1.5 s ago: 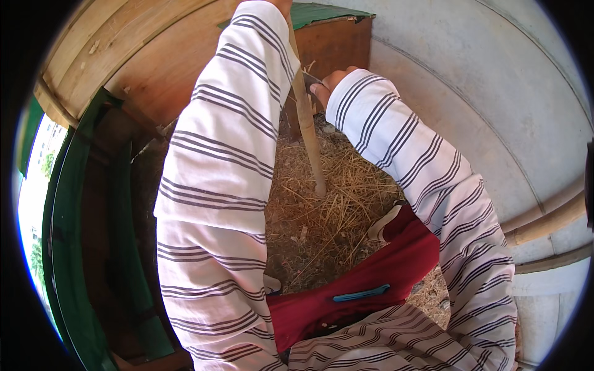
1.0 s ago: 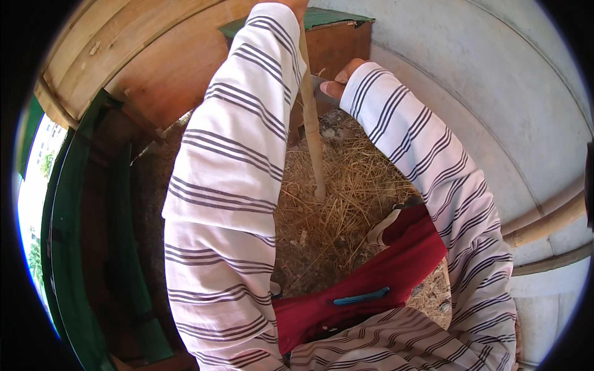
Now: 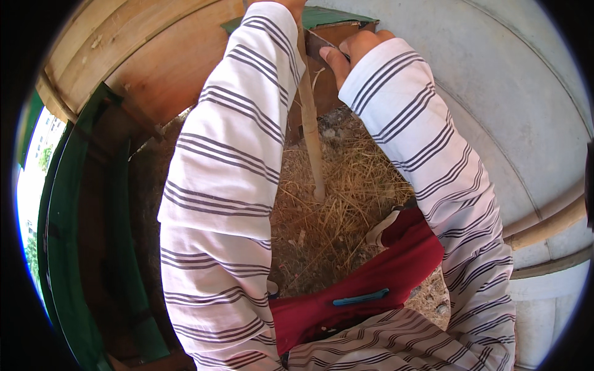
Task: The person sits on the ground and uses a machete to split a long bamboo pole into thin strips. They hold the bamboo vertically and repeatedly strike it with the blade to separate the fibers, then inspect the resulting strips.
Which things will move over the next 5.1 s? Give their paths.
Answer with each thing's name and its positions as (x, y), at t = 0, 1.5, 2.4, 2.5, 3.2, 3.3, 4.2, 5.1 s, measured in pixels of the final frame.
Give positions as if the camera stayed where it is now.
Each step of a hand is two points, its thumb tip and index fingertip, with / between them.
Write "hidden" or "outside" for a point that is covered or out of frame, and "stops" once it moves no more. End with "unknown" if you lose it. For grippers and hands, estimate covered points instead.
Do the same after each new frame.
long bamboo strip: (308, 106) (308, 110) (316, 119) (320, 116) (313, 110) (313, 110) (314, 117) (309, 112)
machete: (316, 45) (316, 101) (319, 105) (326, 105) (322, 100) (325, 113) (325, 94) (318, 114)
right hand: (326, 49)/(349, 60) (315, 106)/(337, 114) (327, 99)/(342, 112) (337, 100)/(351, 115) (335, 117)/(351, 120) (337, 130)/(354, 133) (335, 115)/(352, 115) (333, 118)/(351, 138)

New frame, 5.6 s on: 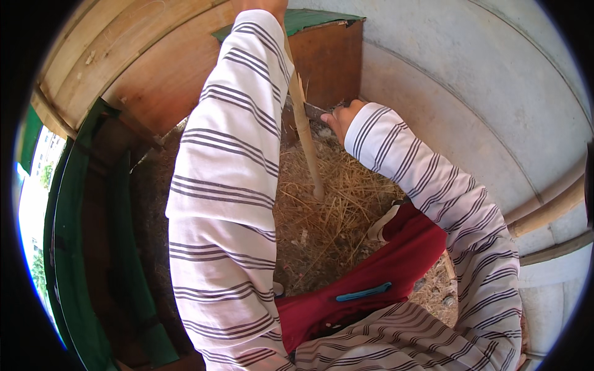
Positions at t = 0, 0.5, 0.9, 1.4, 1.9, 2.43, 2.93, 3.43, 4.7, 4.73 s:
long bamboo strip: (299, 108) (305, 113) (298, 110) (293, 106) (297, 110) (306, 112) (302, 101) (254, 95) (287, 114) (287, 113)
machete: (312, 111) (317, 114) (310, 113) (308, 109) (312, 111) (317, 114) (313, 109) (312, 81) (306, 128) (306, 128)
right hand: (325, 114)/(345, 123) (328, 116)/(358, 125) (325, 111)/(347, 126) (321, 109)/(342, 119) (328, 112)/(343, 124) (332, 116)/(355, 121) (331, 101)/(356, 101) (354, 87)/(375, 101) (327, 134)/(346, 142) (326, 133)/(346, 141)

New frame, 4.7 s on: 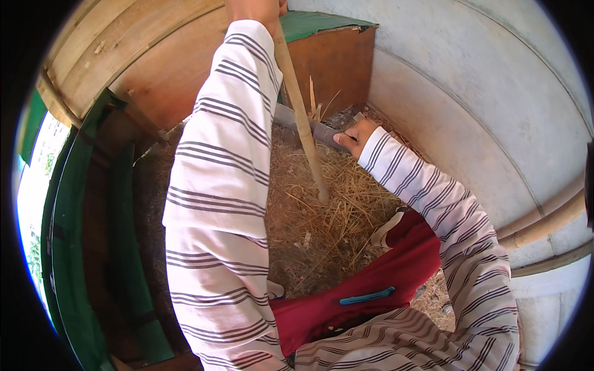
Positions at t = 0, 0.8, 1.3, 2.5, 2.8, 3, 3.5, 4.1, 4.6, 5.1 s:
long bamboo strip: (300, 111) (280, 113) (285, 112) (290, 109) (282, 112) (276, 113) (285, 107) (281, 111) (275, 110) (276, 118)
machete: (315, 129) (312, 161) (303, 128) (317, 146) (334, 195) (329, 192) (332, 187) (335, 201) (333, 195) (340, 205)
right hand: (335, 135)/(354, 145) (333, 175)/(345, 177) (329, 147)/(347, 157) (337, 165)/(351, 174) (338, 197)/(341, 191) (343, 212)/(349, 208) (341, 194)/(353, 198) (347, 219)/(351, 218) (343, 210)/(353, 210) (349, 220)/(359, 221)

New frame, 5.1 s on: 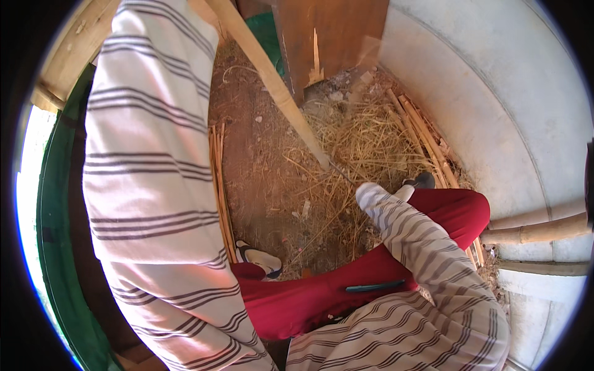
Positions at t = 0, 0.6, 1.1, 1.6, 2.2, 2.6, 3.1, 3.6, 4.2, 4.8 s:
long bamboo strip: (270, 78) (267, 65) (291, 56) (279, 72) (276, 47) (300, 38) (330, 57) (329, 56) (332, 66) (314, 61)
machete: (340, 173) (333, 164) (337, 157) (340, 172) (344, 127) outside outside (345, 41) outside (328, 65)
right hand: (349, 190)/(360, 190) (344, 184)/(356, 187) (349, 176)/(357, 184) (349, 185)/(359, 191) (358, 154)/(360, 164) (413, 68)/(418, 88) (362, 46)/(382, 53) (363, 67)/(376, 90) outside (349, 95)/(364, 103)

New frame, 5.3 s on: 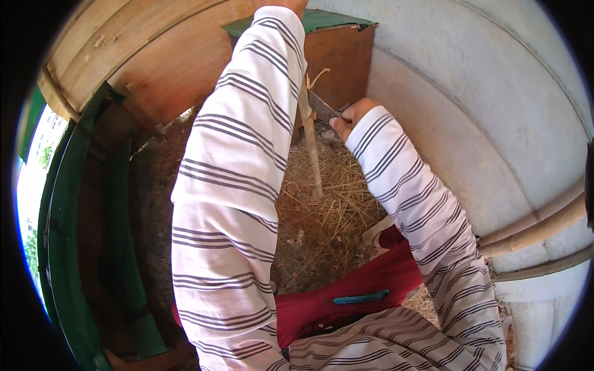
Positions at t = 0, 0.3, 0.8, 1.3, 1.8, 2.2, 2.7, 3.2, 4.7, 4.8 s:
long bamboo strip: (305, 108) (298, 104) (300, 102) (299, 105) (304, 106) (302, 103) (301, 102) (313, 103) (288, 94) (286, 97)
machete: (321, 108) (320, 107) (315, 108) (322, 115) (327, 111) (323, 108) (319, 103) (330, 102) (307, 99) (303, 96)
right hand: (336, 121)/(350, 128) (338, 118)/(354, 132) (330, 128)/(346, 130) (344, 140)/(356, 144) (349, 137)/(353, 127) (344, 125)/(359, 126) (336, 115)/(358, 123) (345, 113)/(367, 121) (336, 108)/(356, 104) (327, 100)/(349, 92)

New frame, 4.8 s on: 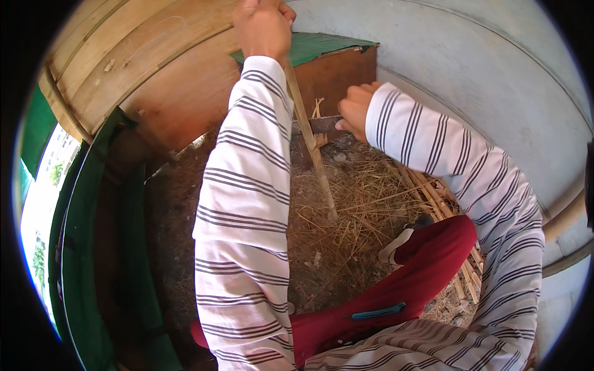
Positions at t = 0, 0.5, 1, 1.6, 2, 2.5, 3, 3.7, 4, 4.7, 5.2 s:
long bamboo strip: (305, 128) (319, 125) (313, 127) (308, 128) (307, 125) (321, 129) (316, 133) stops
machete: (320, 124) (331, 116) (333, 139) (329, 132) (329, 120) (330, 75) (330, 138) (328, 86) (336, 161) (340, 142) (340, 177)
left hand: outside/(278, 2) outside outside outside outside outside outside outside outside outside outside
right hand: (342, 128)/(362, 119) (350, 110)/(366, 98) (348, 160)/(363, 170) (349, 151)/(353, 170) (353, 142)/(372, 150) (335, 113)/(352, 122) (353, 164)/(370, 173) (338, 105)/(358, 120) (350, 187)/(363, 190) (357, 160)/(373, 170) (352, 200)/(362, 197)

